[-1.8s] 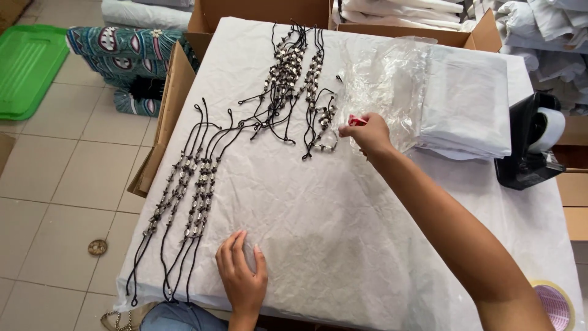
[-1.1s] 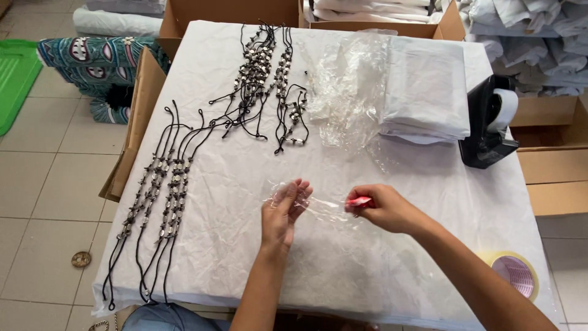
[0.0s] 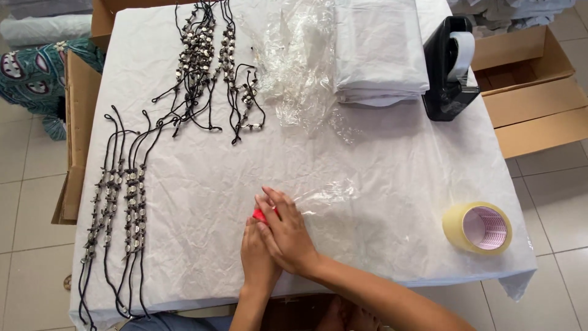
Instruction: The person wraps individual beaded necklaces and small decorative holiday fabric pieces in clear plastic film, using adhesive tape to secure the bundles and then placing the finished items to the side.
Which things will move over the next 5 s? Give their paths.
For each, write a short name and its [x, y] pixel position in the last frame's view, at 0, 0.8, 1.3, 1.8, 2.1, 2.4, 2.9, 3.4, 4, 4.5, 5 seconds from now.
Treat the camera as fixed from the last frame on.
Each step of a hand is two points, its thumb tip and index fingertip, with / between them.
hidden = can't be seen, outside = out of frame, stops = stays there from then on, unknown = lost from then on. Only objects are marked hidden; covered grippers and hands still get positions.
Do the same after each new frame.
red floral fabric piece: [261, 215] [332, 184] [356, 175] [383, 172] [339, 181] [338, 181] [307, 178] [305, 179] [230, 193] [199, 201] [164, 208]
narrow clear plastic sleeve: [317, 198] [298, 208] [310, 203] [316, 190] [298, 196] [298, 195] [271, 196] [272, 195] [271, 195] [268, 198] [285, 195]
left hand: [277, 233]/[268, 206] [269, 234]/[264, 210] [270, 235]/[263, 209] [286, 213]/[265, 187] [362, 205]/[353, 179] [356, 207]/[351, 181] [330, 205]/[321, 178] [323, 206]/[315, 179] [253, 217]/[239, 192] [216, 221]/[209, 202] [151, 224]/[144, 215]
right hand: [264, 222]/[257, 199] [333, 182]/[336, 155] [356, 169]/[360, 167] [392, 167]/[392, 161] [372, 195]/[365, 172] [358, 204]/[362, 175] [335, 205]/[334, 180] [330, 206]/[325, 182] [332, 206]/[325, 183] [320, 200]/[326, 189] [336, 200]/[338, 211]

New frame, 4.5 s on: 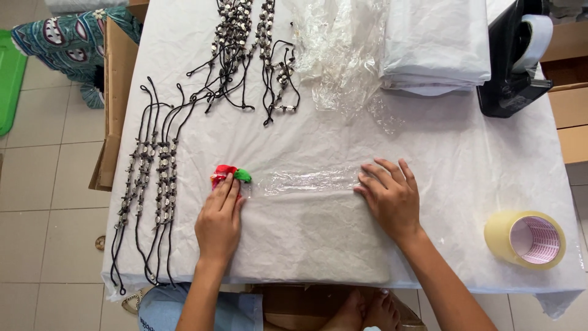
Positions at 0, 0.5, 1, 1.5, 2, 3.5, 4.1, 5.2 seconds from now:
red floral fabric piece: [229, 177] [198, 182] [363, 195] [354, 189] [327, 179] [275, 168] [275, 168] [259, 149]
narrow clear plastic sleeve: [299, 181] [317, 179] [315, 177] [312, 176] [322, 184] [354, 202] [370, 213] [328, 192]
left hand: [244, 199]/[238, 179] [185, 196]/[178, 186] [367, 219]/[366, 190] [359, 213]/[352, 183] [332, 203]/[323, 172] [321, 203]/[348, 212] [310, 191]/[308, 188] [262, 173]/[257, 161]
right hand: [352, 188]/[359, 177] [371, 190]/[372, 202] [372, 201]/[374, 208] [369, 200]/[373, 206] [371, 203]/[374, 209] [407, 216]/[415, 229] [431, 215]/[440, 229] [389, 221]/[377, 208]

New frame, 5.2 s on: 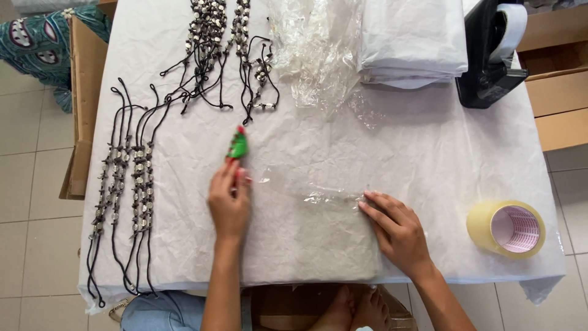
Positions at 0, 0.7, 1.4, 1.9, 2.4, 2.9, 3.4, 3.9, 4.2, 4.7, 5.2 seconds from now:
red floral fabric piece: [238, 149] [369, 197] [366, 195] [366, 196] [314, 170] [314, 170] [282, 163] [240, 152] [206, 158] [192, 194] [311, 191]
narrow clear plastic sleeve: [311, 190] [325, 185] [324, 186] [323, 187] [290, 168] [283, 167] [292, 171] [289, 170] stops
left hand: [242, 173]/[237, 161] [358, 230]/[367, 200] [375, 229]/[378, 202] [374, 230]/[377, 202] [328, 199]/[323, 171] [330, 202]/[324, 173] [300, 191]/[292, 163] [258, 174]/[247, 149] [228, 177]/[213, 156] [188, 218]/[202, 216] [331, 222]/[327, 195]
right hand: [373, 217]/[360, 204] [382, 220]/[383, 199] [396, 229]/[383, 211] [396, 228]/[381, 213] [391, 225]/[380, 211] [336, 213]/[329, 187] [340, 211]/[328, 187] [342, 211]/[329, 187] [333, 207]/[331, 188] [336, 198]/[332, 199] [336, 204]/[330, 204]

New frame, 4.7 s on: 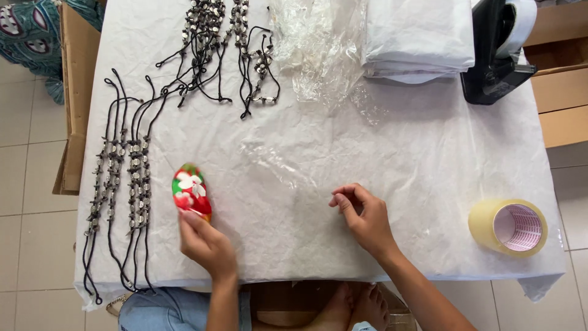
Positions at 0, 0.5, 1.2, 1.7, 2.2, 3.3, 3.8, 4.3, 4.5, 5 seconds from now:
red floral fabric piece: [191, 191] [314, 189] [281, 162] [260, 148] [240, 139] [206, 186] [339, 196] [288, 172] [268, 163] [223, 154]
narrow clear plastic sleeve: [289, 172] [287, 168] [290, 177] [294, 181] [290, 181] [303, 174] [293, 175] [297, 180] [295, 178] [297, 175]
left hand: [187, 216]/[201, 214] [333, 221]/[329, 193] [304, 186]/[295, 160] [282, 168]/[270, 143] [262, 154]/[251, 132] [219, 202]/[215, 188] [342, 220]/[340, 194] [291, 192]/[287, 167] [271, 181]/[264, 157] [231, 170]/[221, 148]
right hand: [338, 197]/[334, 197] [337, 202]/[331, 202] [333, 199]/[330, 200] [332, 198]/[328, 200] [331, 202]/[328, 206] [345, 208]/[337, 206] [352, 213]/[355, 225] [344, 208]/[336, 205] stops

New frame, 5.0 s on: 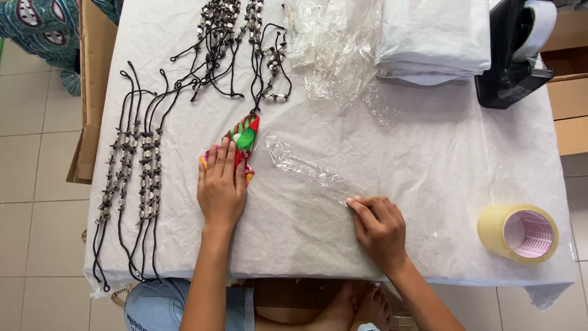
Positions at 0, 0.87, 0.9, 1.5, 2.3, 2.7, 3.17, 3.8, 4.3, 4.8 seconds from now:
red floral fabric piece: [234, 149] [223, 158] stops
narrow clear plastic sleeve: [308, 171] [345, 204] [348, 205] [345, 190] [327, 163] [330, 181] [284, 162] [285, 169] [292, 158] [294, 162]
black cord beaded necklace: [157, 176] [157, 176] [157, 176] [157, 176] [157, 176] [157, 176] [157, 176] [151, 184] [159, 178] [269, 43]
left hand: [242, 165]/[233, 142] [315, 214]/[314, 212] [312, 213]/[312, 212] [288, 204]/[285, 201] [321, 210]/[319, 211] [329, 209]/[335, 194] [312, 174]/[319, 178] [324, 181]/[326, 185] [332, 185]/[323, 178] [328, 193]/[319, 178]
right hand: [357, 205]/[348, 202] [396, 197]/[385, 192] [401, 194]/[390, 188] [414, 162]/[415, 155] [370, 180]/[371, 163] [330, 210]/[329, 212] [222, 221]/[216, 216] [159, 252]/[162, 254] [140, 169]/[132, 164] outside

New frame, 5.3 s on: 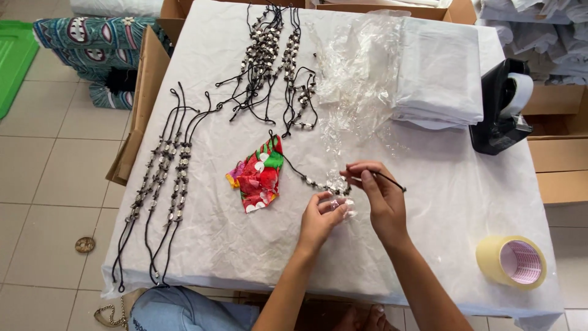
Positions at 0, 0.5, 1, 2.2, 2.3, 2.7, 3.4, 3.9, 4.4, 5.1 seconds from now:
narrow clear plastic sleeve: [335, 170] [359, 150] stops
black cord beaded necklace: [326, 188] [335, 187] [336, 191] [336, 188] [337, 188] [331, 168] [336, 247] stops
left hand: [347, 207]/[331, 194] [309, 173]/[299, 181] [290, 159]/[286, 162] [301, 144]/[297, 141] [301, 145]/[298, 142] [292, 148]/[289, 140] [332, 172]/[331, 169] [339, 170]/[336, 166] stops
right hand: [366, 171]/[352, 172] [400, 159]/[381, 159] [395, 159]/[380, 156] [373, 163]/[365, 150] [374, 162]/[366, 150] [408, 158]/[399, 152] [355, 175]/[352, 166] [344, 172]/[346, 162] stops

